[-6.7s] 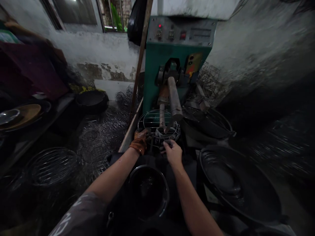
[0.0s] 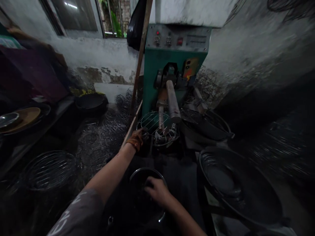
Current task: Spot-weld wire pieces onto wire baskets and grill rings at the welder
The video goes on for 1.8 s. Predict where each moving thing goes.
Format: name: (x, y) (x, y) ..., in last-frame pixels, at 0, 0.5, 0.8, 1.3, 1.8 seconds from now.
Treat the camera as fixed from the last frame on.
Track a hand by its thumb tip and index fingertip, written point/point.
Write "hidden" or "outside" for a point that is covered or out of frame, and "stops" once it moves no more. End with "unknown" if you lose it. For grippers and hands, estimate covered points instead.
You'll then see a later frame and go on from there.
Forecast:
small wire piece: hidden (152, 171) (164, 146) (166, 141) (165, 142)
right hand: (148, 187)/(144, 185) (150, 175)/(151, 176) (163, 142)/(165, 146) (165, 140)/(166, 143) (164, 141)/(166, 144)

